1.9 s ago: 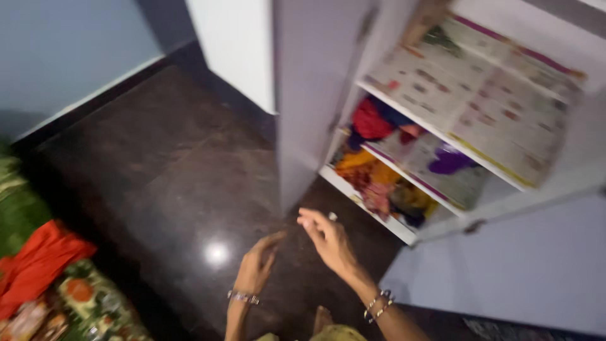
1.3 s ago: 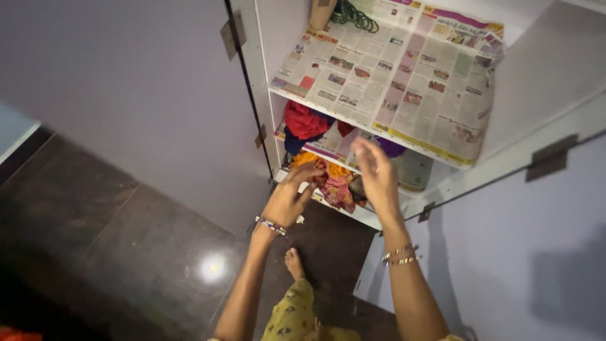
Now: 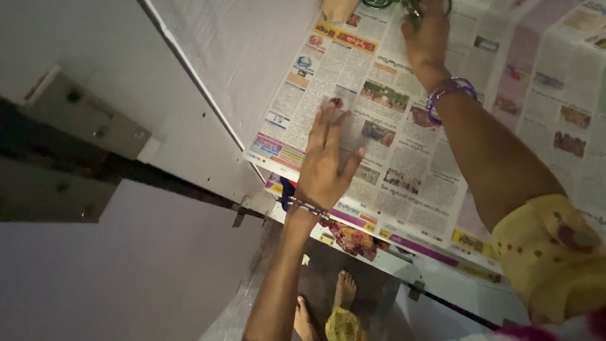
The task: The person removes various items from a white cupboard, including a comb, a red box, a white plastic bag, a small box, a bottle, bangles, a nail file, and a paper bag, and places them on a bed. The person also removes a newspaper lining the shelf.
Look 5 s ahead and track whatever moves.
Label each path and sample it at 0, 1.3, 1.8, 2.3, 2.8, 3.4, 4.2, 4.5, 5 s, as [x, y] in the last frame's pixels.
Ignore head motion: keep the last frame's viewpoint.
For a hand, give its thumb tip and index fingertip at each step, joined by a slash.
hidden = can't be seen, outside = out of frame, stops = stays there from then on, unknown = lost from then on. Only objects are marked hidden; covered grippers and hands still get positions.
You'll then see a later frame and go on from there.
stack of green bangles: [402, 6] outside outside outside [401, 15] [403, 45] [270, 291] outside outside
brown paper bag: [338, 9] [338, 9] outside [357, 18] [370, 52] [349, 69] [215, 319] outside outside
left hand: [362, 151]/[346, 110] [356, 143]/[342, 105] [357, 31]/outside unknown
right hand: [407, 21]/outside outside [364, 13]/outside [380, 16]/outside [368, 80]/[370, 59] [366, 99]/[367, 88] [272, 293]/[283, 246] outside outside

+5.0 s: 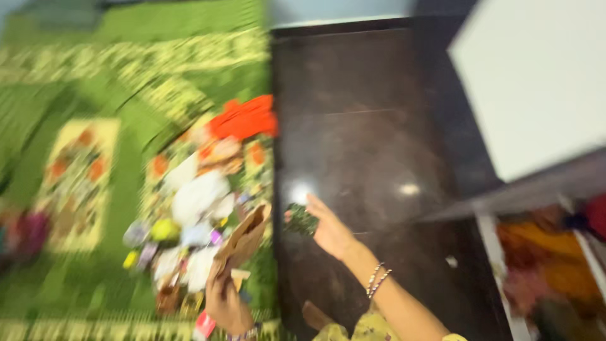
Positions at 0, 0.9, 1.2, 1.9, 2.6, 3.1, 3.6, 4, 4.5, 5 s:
stack of green bangles: [301, 220] [236, 227] [229, 220] [217, 226] [215, 221] [215, 221] hidden hidden hidden hidden
brown paper bag: [241, 242] [205, 284] [210, 274] [198, 285] [219, 292] [207, 288] [207, 288] hidden hidden hidden
left hand: [229, 277]/[228, 262] [185, 312]/[177, 306] [186, 306]/[178, 300] [175, 316]/[170, 310] [207, 321]/[201, 318] [228, 309]/[222, 302] [352, 252]/[353, 238] outside/[536, 340] outside outside
right hand: [309, 206]/[306, 194] [235, 238]/[231, 222] [235, 230]/[227, 232] [230, 237]/[222, 239] [233, 283]/[227, 281] [231, 271]/[226, 269] [368, 258]/[365, 249] outside outside outside

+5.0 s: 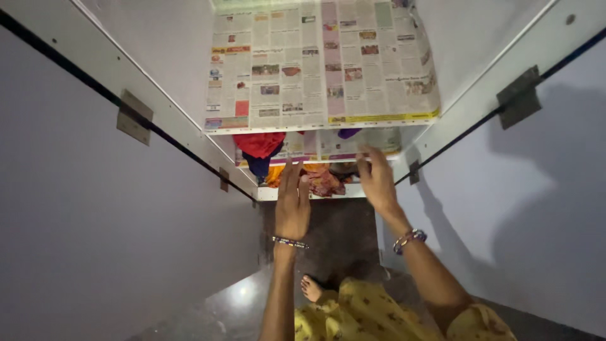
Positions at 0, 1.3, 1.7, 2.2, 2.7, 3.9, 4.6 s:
left hand: [305, 178]/[298, 163] [268, 95]/[264, 81] [267, 96]/[259, 84] [259, 93]/[250, 81] [254, 89]/[239, 80] [259, 81]/[254, 68] [254, 81]/[247, 69]
right hand: [360, 157]/[361, 146] [282, 144]/[272, 132] [318, 86]/[316, 67] [346, 49]/[349, 48] unknown

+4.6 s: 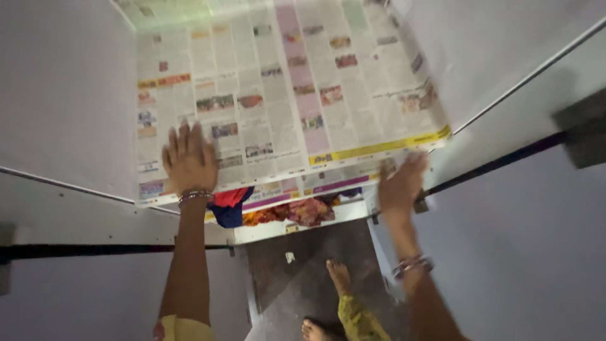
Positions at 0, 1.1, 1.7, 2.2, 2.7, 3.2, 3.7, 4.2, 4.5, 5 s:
left hand: [209, 143]/[196, 123] outside outside outside outside outside outside outside outside outside
right hand: [381, 165]/[415, 150] outside outside outside outside outside outside outside outside outside

